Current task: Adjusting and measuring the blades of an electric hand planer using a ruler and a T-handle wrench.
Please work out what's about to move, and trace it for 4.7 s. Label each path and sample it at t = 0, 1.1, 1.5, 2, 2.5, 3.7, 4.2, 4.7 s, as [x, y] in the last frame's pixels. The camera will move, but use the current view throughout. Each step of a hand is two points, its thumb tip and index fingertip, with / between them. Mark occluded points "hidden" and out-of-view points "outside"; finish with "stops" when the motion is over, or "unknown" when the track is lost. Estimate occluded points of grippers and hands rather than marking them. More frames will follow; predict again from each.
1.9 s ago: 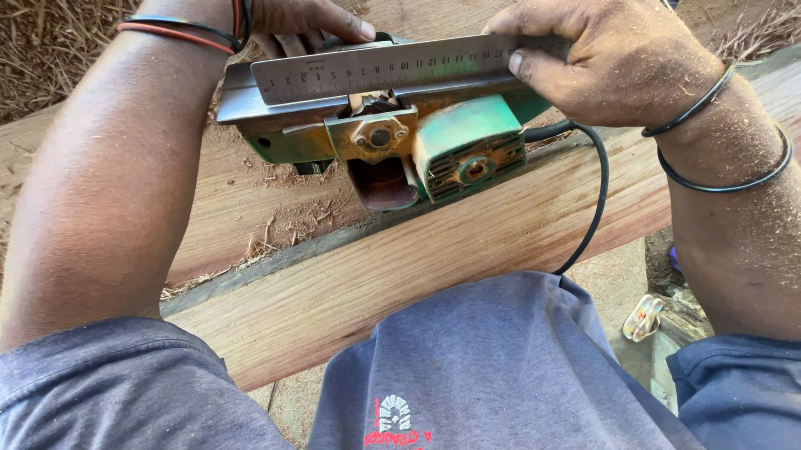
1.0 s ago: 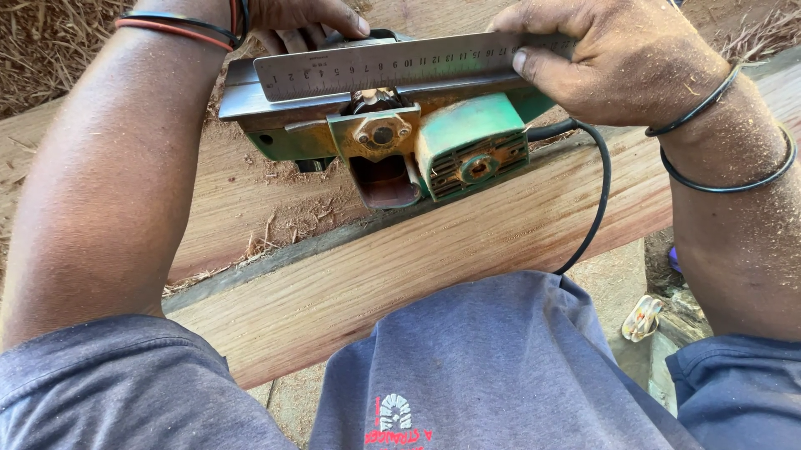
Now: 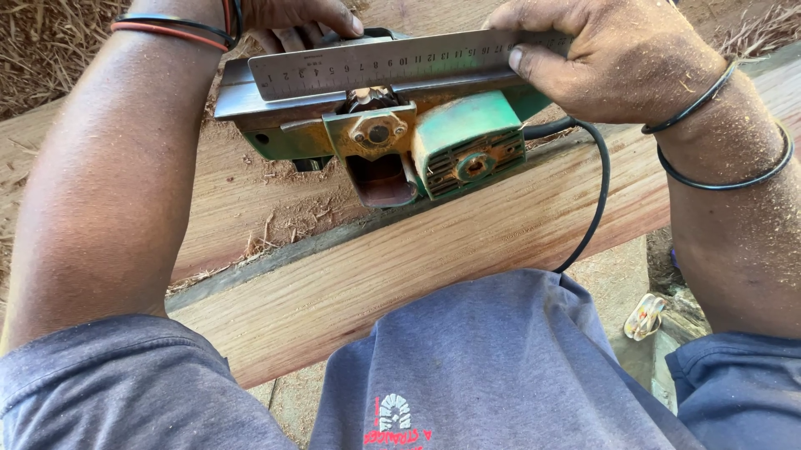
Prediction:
steel try square ruler: [411, 60] outside outside outside stops
T-handle socket wrench: hidden [569, 16] [569, 16] [569, 16] [587, 24] outside [386, 22] [380, 32]
left hand: [358, 33]/[342, 60] [301, 24]/[321, 41] [324, 96]/[297, 35] [390, 158]/[419, 78] [394, 170]/[408, 100] [396, 167]/[360, 81] [394, 161]/[379, 94] [390, 156]/[378, 88]
right hand: [516, 54]/[496, 35] outside outside outside [574, 22]/[596, 5] outside outside [365, 2]/outside

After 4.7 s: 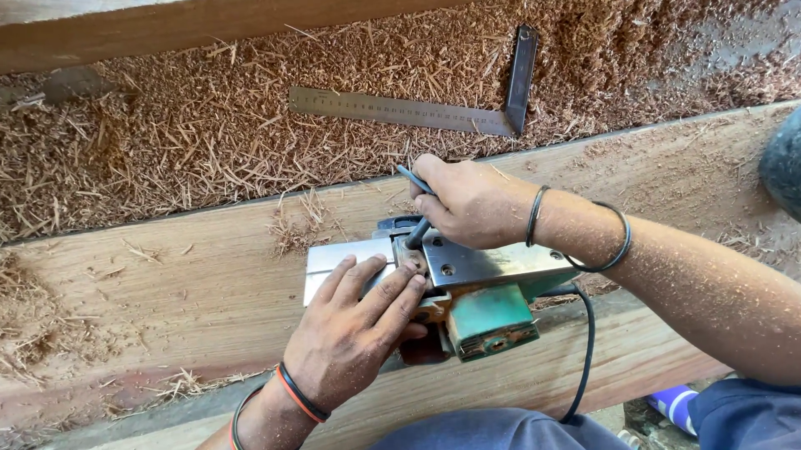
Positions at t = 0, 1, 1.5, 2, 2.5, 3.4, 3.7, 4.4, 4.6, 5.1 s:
T-handle socket wrench: [425, 212] [429, 229] [432, 214] [436, 234] [443, 236] [443, 234] [440, 233] [440, 234] [443, 237] [447, 260]
right hand: [420, 198]/[425, 186] [427, 217]/[434, 207] [421, 218]/[437, 199] [429, 247]/[445, 230] [434, 244]/[450, 233] [436, 240]/[449, 227] [435, 240]/[448, 226] [432, 243]/[448, 229] [432, 245]/[447, 230] [448, 269]/[449, 254]

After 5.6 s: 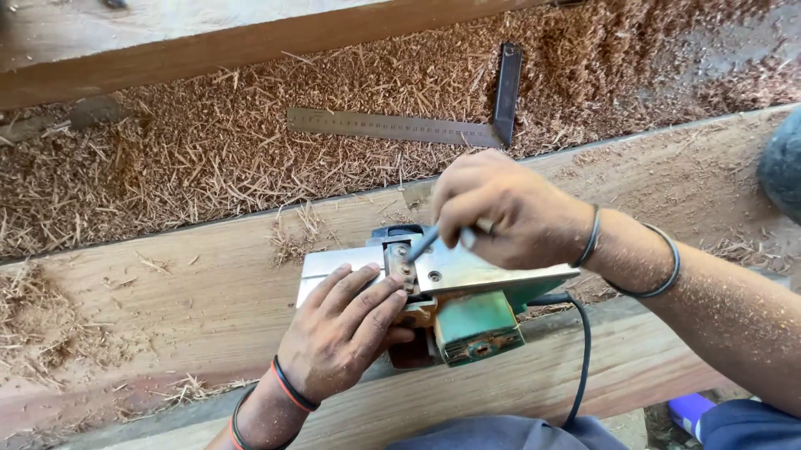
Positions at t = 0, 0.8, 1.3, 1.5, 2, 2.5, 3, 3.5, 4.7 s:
T-handle socket wrench: [432, 235] [565, 203] stops
left hand: [403, 335]/[401, 291] [403, 336]/[399, 294] [401, 337]/[399, 296] [402, 335]/[401, 293] [405, 336]/[401, 294] [405, 335]/[400, 294] [405, 335]/[400, 294] [369, 341]/[315, 287] [356, 329]/[310, 289]
right hand: [469, 238]/[453, 246] [455, 255]/[454, 244] [407, 291]/[416, 285] [408, 287]/[418, 279] [411, 255]/[416, 251] [412, 264]/[411, 260] stops

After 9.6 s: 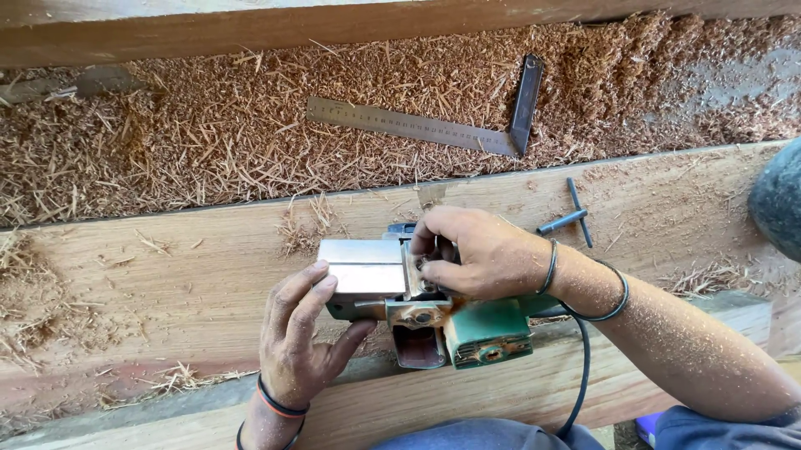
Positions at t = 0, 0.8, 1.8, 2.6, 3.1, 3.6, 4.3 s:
small blade clamp bolt: [422, 264] [423, 263] [503, 203] [500, 215] hidden hidden [491, 201]
left hand: [372, 323]/[330, 279] [371, 324]/[331, 281] [365, 324]/[328, 285] [368, 324]/[337, 272] [365, 317]/[342, 279] [366, 312]/[341, 270] [416, 314]/[408, 223]
right hand: [429, 270]/[421, 252] [426, 268]/[428, 256] [510, 201]/[514, 195] [506, 212]/[511, 202] [485, 203]/[496, 195] [488, 222]/[491, 209] [453, 324]/[434, 284]

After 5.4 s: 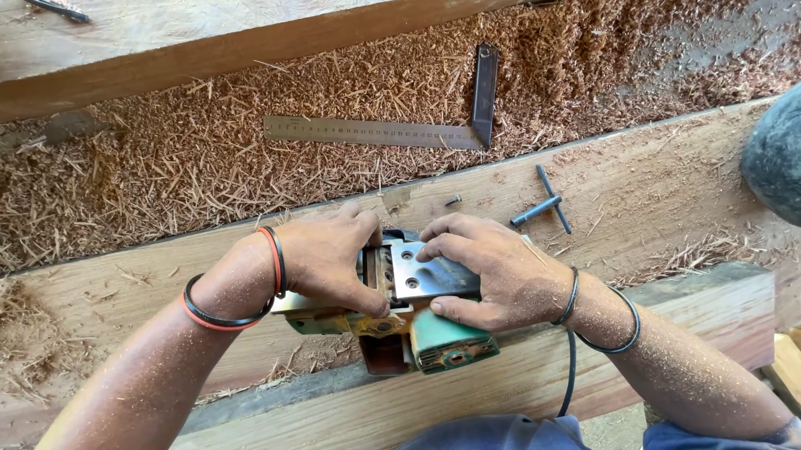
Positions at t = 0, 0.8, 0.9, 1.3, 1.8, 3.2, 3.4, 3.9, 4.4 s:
left hand: [379, 312]/[365, 237] [379, 334]/[377, 239] [381, 344]/[381, 244] [374, 347]/[388, 298] [369, 344]/[385, 299] [371, 347]/[371, 311] [367, 348]/[361, 308] [352, 345]/[333, 297] [350, 336]/[334, 293]
right hand: [440, 310]/[422, 260] [428, 286]/[422, 252] [420, 262]/[420, 241] [397, 249]/[398, 244] [383, 263]/[397, 254] [389, 302]/[400, 291] [392, 302]/[399, 292] [397, 305]/[395, 290] [412, 321]/[390, 307]

